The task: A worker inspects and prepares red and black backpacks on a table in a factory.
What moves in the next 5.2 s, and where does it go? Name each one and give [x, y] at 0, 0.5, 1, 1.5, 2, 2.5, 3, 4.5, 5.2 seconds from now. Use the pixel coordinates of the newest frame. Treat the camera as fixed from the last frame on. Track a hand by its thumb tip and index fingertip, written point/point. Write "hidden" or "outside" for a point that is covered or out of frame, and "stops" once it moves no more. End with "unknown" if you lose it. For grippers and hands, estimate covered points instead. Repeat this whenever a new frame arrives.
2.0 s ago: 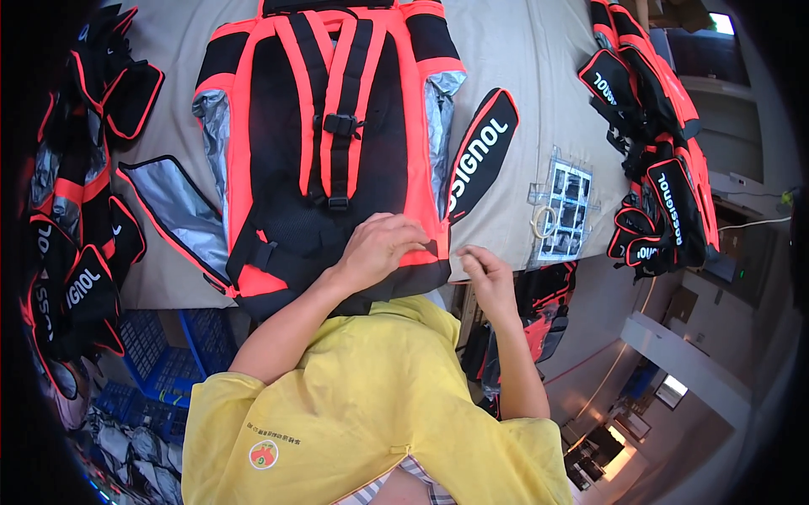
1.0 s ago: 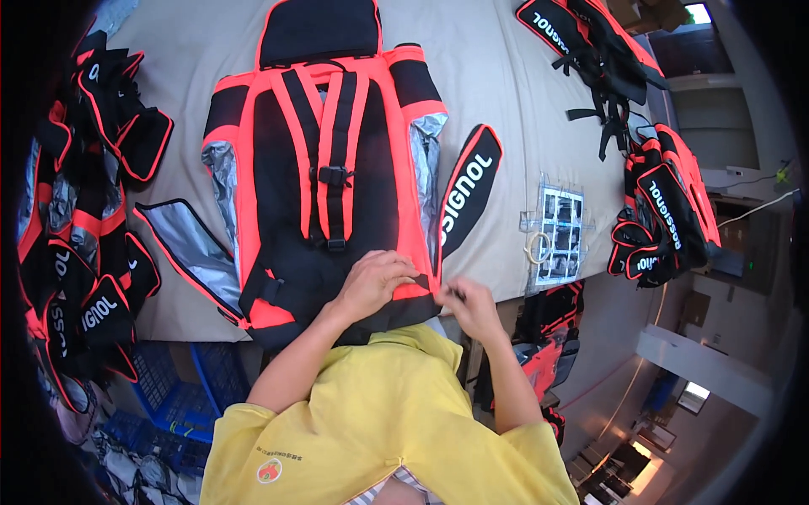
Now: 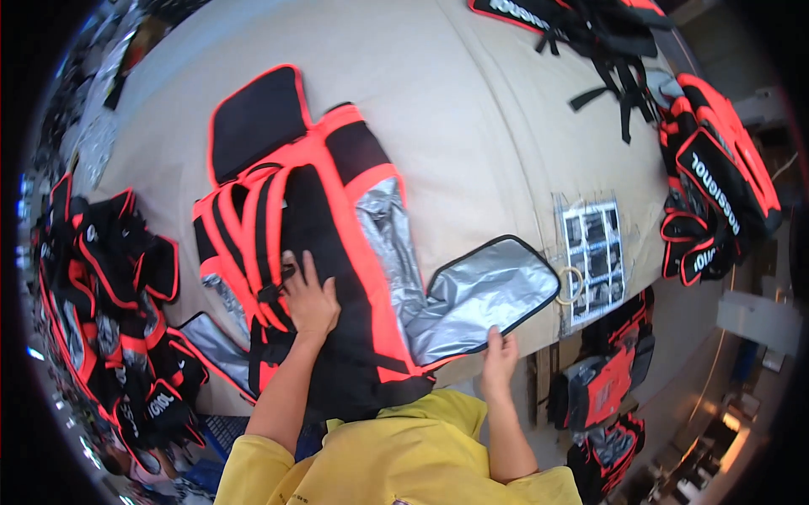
red and black Rossignol backpack: [310, 265] [323, 249] [327, 251] [319, 250] [308, 263] [314, 276] [306, 304] [207, 396] [274, 299]
left hand: [328, 282]/[302, 255] [309, 284]/[290, 256] unknown
right hand: [493, 324]/[489, 327] [477, 332]/[474, 326] [477, 326]/[475, 322] [489, 313]/[485, 311] [495, 307]/[491, 304] [466, 372]/[465, 368] [436, 371]/[461, 352] [184, 455]/[203, 416] [365, 384]/[356, 342]

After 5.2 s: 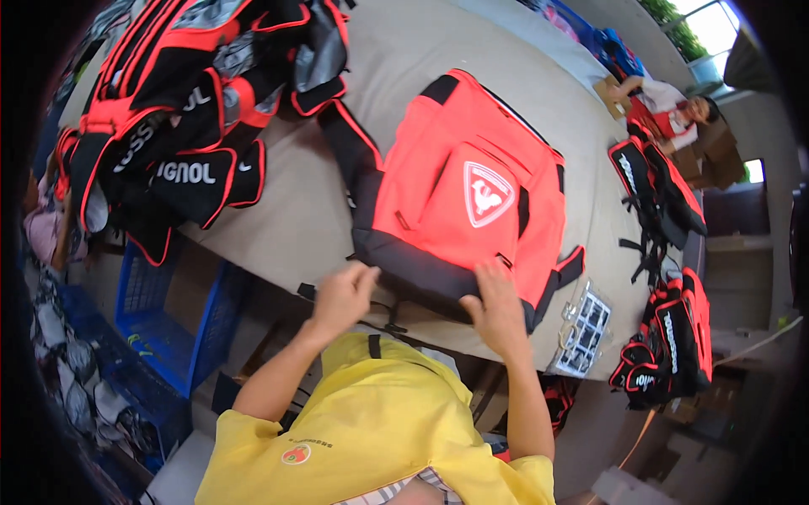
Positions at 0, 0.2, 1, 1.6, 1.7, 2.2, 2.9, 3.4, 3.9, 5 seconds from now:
red and black Rossignol backpack: [465, 196] [472, 196] [467, 202] [470, 209] [472, 207] [475, 197] [455, 196] [473, 201] [482, 220] [456, 204]
left hand: [379, 278]/[373, 284] [407, 258]/[389, 221] [389, 258]/[391, 226] [387, 266]/[398, 229] [395, 278]/[415, 252] [415, 319]/[436, 309] [402, 328]/[437, 311] [409, 322]/[434, 315] [408, 328]/[416, 323] [425, 256]/[405, 236]
right hand: [459, 303]/[480, 267] [475, 300]/[508, 278] [451, 349]/[438, 331] [456, 357]/[449, 331] [462, 356]/[453, 330] [477, 225]/[474, 219] [453, 191]/[454, 185] [472, 215]/[471, 215] [476, 383]/[471, 369] [456, 242]/[451, 235]

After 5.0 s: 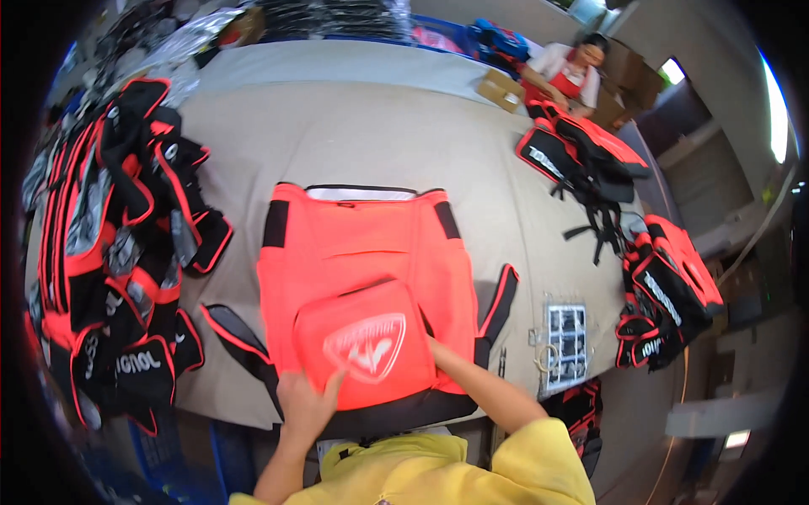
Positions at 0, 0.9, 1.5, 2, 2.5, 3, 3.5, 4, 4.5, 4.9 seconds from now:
red and black Rossignol backpack: [367, 303] [372, 299] [375, 293] [373, 291] [378, 292] [367, 284] [382, 317] [382, 318] [380, 314] [387, 307]
left hand: [347, 375]/[323, 363] [378, 286]/[365, 259] [387, 281]/[372, 253] [416, 247]/[391, 226] [418, 255]/[403, 250] [384, 230]/[367, 232] [393, 319]/[381, 320] [385, 319]/[374, 318] [377, 314]/[366, 313] [376, 291]/[362, 292]
right hand: [388, 331]/[383, 324] [357, 235]/[361, 226] [443, 207]/[447, 204] [380, 215]/[398, 215] [380, 218]/[395, 216] [405, 239]/[419, 238] [398, 313]/[409, 320] [390, 314]/[401, 319] [382, 308]/[393, 317] [377, 305]/[388, 301]

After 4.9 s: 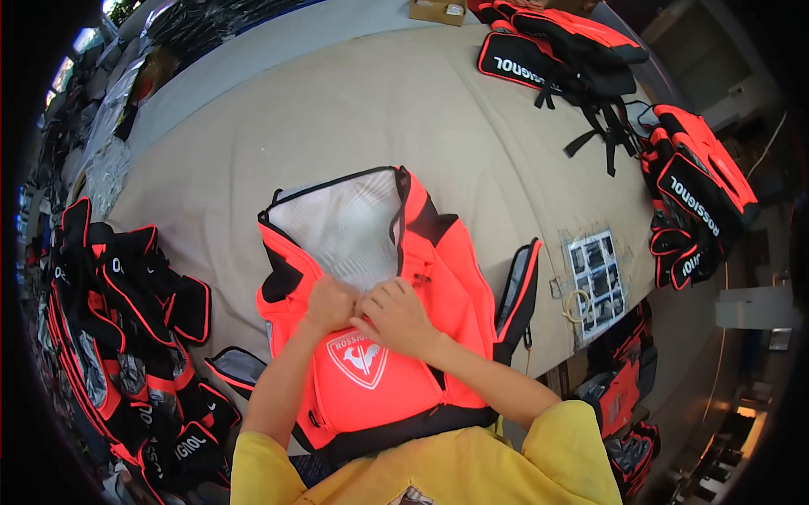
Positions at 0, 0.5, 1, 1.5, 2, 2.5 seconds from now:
left hand: [361, 298]/[348, 303] [357, 318]/[342, 289] [367, 328]/[353, 302] [314, 406]/[278, 392] [306, 404]/[297, 394] [307, 399]/[313, 383]
right hand: [359, 325]/[369, 316] [388, 406]/[394, 386] [404, 394]/[408, 376] [479, 380]/[495, 355] [487, 372]/[504, 355] [495, 361]/[490, 358]

